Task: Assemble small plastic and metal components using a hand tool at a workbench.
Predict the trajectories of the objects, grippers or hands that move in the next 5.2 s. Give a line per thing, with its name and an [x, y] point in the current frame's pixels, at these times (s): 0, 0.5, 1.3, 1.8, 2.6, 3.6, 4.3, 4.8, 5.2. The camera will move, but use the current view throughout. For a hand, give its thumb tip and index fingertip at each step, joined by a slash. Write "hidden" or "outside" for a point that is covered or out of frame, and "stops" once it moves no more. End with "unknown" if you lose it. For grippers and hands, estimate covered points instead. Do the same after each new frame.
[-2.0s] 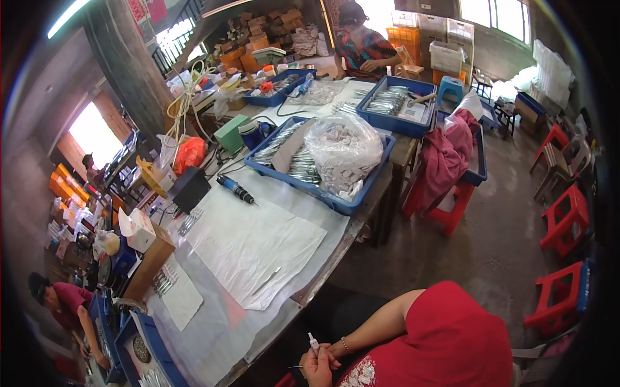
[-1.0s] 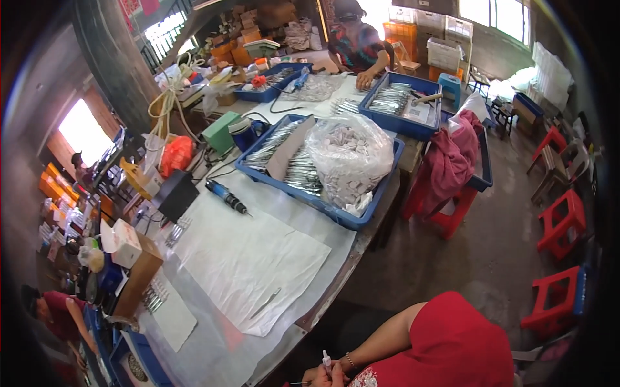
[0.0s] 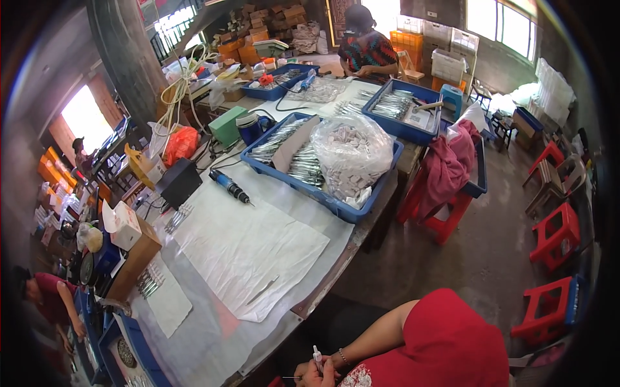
metal drawing compass with white plastic head: [319, 360] [320, 360] [317, 359] [321, 358] [324, 359] [324, 355] [320, 356] [310, 365] [303, 375]
small screwdriver with gray wrapped handle: [291, 377] [289, 378] [291, 384] [294, 383] [302, 382] [299, 379] [298, 379] [317, 367] [338, 352]
left hand: [328, 361]/[328, 360] [329, 359]/[329, 357] [331, 357]/[331, 357] [330, 360]/[330, 357] [333, 361]/[330, 358] [334, 358]/[334, 355] [330, 357]/[331, 355] [316, 370]/[326, 367] [306, 376]/[316, 370]
right hand: [317, 373]/[323, 375] [316, 373]/[321, 375] [316, 380]/[324, 382] [316, 384]/[304, 377] outside [316, 386]/outside [314, 384]/[306, 385] [321, 372]/[321, 371] [325, 353]/[324, 355]

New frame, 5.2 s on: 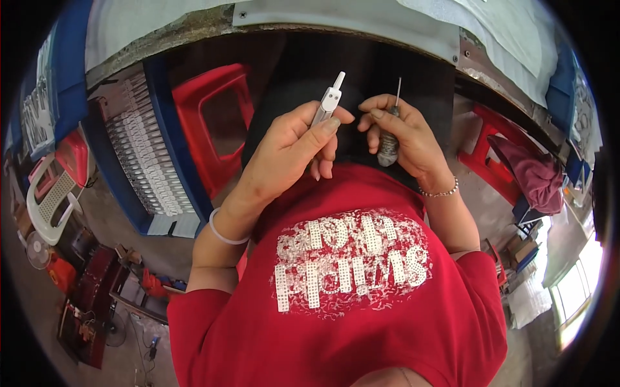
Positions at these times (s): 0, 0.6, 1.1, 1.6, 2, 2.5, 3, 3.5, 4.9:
metal drawing compass with white plastic head: [325, 108] [323, 129] [328, 141] [332, 145] [323, 129] [321, 114] [321, 109] [327, 104] [318, 102]
small screwdriver with gray wrapped handle: [390, 131] [383, 134] [387, 124] [372, 121] [390, 134] [386, 143] [387, 121] [365, 102] [353, 79]
left hand: [332, 119]/[349, 121] [315, 111]/[348, 133] [325, 123]/[348, 148] [331, 123]/[350, 153] [317, 114]/[342, 137] [325, 117]/[344, 122] [326, 117]/[341, 129] [334, 112]/[347, 121] [328, 109]/[340, 112]
right hand: [377, 111]/[366, 108] [368, 111]/[357, 104] [368, 102]/[359, 102] [362, 88]/[348, 95] [378, 106]/[366, 95] [394, 159]/[391, 127] [395, 134]/[392, 110] [368, 117]/[372, 96] [338, 83]/[347, 88]

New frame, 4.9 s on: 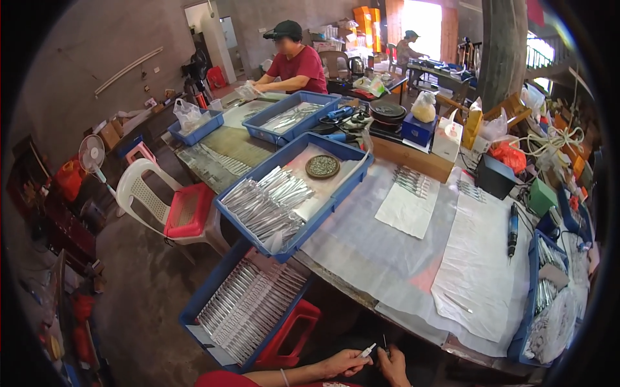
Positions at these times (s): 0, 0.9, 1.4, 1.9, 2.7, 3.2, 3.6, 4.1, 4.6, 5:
right hand: [379, 350]/[381, 354] [380, 347]/[385, 354] [381, 347]/[383, 355] [380, 346]/[383, 353] [382, 347]/[383, 352] [385, 349]/[385, 356] [376, 353]/[374, 356] [373, 348]/[367, 355] stops

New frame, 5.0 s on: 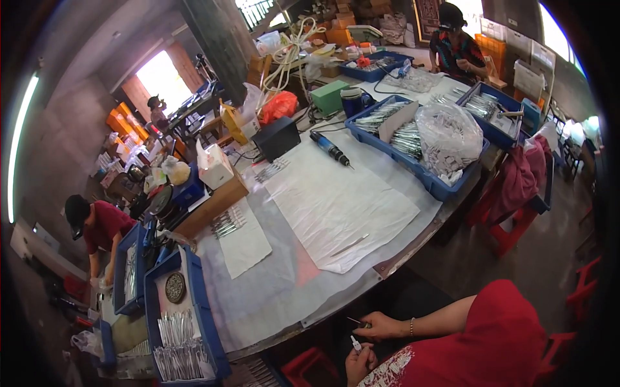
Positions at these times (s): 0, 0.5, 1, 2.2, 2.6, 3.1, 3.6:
right hand: [355, 333]/[362, 336] [353, 338]/[363, 334] [352, 339]/[360, 338] [360, 345]/[366, 340] [358, 337]/[366, 332] stops

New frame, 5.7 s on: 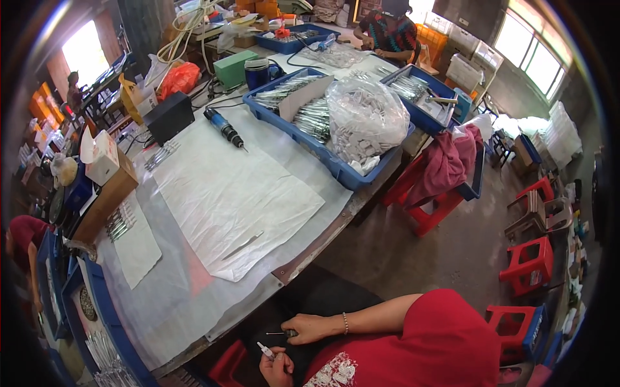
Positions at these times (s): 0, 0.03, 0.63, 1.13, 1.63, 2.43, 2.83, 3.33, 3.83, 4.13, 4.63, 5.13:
metal drawing compass with white plastic head: [269, 354] [269, 354] [269, 350] [274, 352] [287, 362] [279, 346] [280, 345] [281, 343] [282, 340] stops
small screwdriver with gray wrapped handle: [288, 333] [288, 332] [289, 330] [298, 326] [288, 329] [302, 334] [299, 340] [297, 338] [295, 330] [291, 331] [284, 331] [295, 329]
left hand: [281, 353]/[284, 349] [281, 353]/[284, 349] [282, 351]/[284, 347] [272, 354]/[289, 350] [275, 358]/[300, 356] [281, 348]/[293, 344] [284, 346]/[296, 345] [284, 344]/[295, 343] [285, 342]/[293, 344] [283, 340]/[293, 343] [283, 339]/[292, 341] [288, 339]/[289, 342]
right hand: [292, 341]/[293, 335] [292, 341]/[293, 335] [292, 339]/[294, 333] [297, 335]/[298, 332] [274, 330]/[277, 332] [308, 340]/[290, 327] [312, 342]/[293, 337] [308, 339]/[291, 334] [302, 330]/[293, 327] [297, 331]/[291, 328] [290, 330]/[281, 326] [298, 336]/[292, 331]

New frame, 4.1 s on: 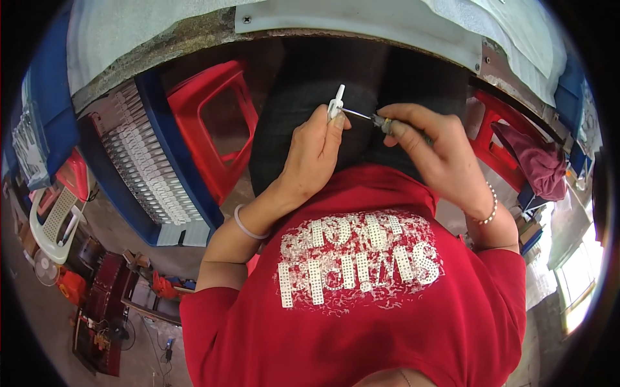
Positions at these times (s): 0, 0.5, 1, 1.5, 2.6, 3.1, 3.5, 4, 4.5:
small screwdriver with gray wrapped handle: [384, 123] [382, 115] [386, 122] [385, 116] [355, 107] [373, 114] [379, 116] [364, 115] [369, 110]
left hand: [340, 116]/[343, 127] [342, 112]/[344, 124] [343, 116]/[337, 121] [343, 113]/[339, 117] [339, 109]/[337, 114] [342, 111]/[339, 116] [339, 108]/[337, 110] [335, 109]/[342, 123] [335, 109]/[334, 113]
right hand: [397, 133]/[387, 117] [395, 123]/[383, 102] [381, 135]/[375, 118] [377, 127]/[366, 113] [377, 131]/[364, 107] [385, 135]/[362, 110] [376, 132]/[362, 108] [395, 144]/[375, 117] [375, 122]/[370, 108]

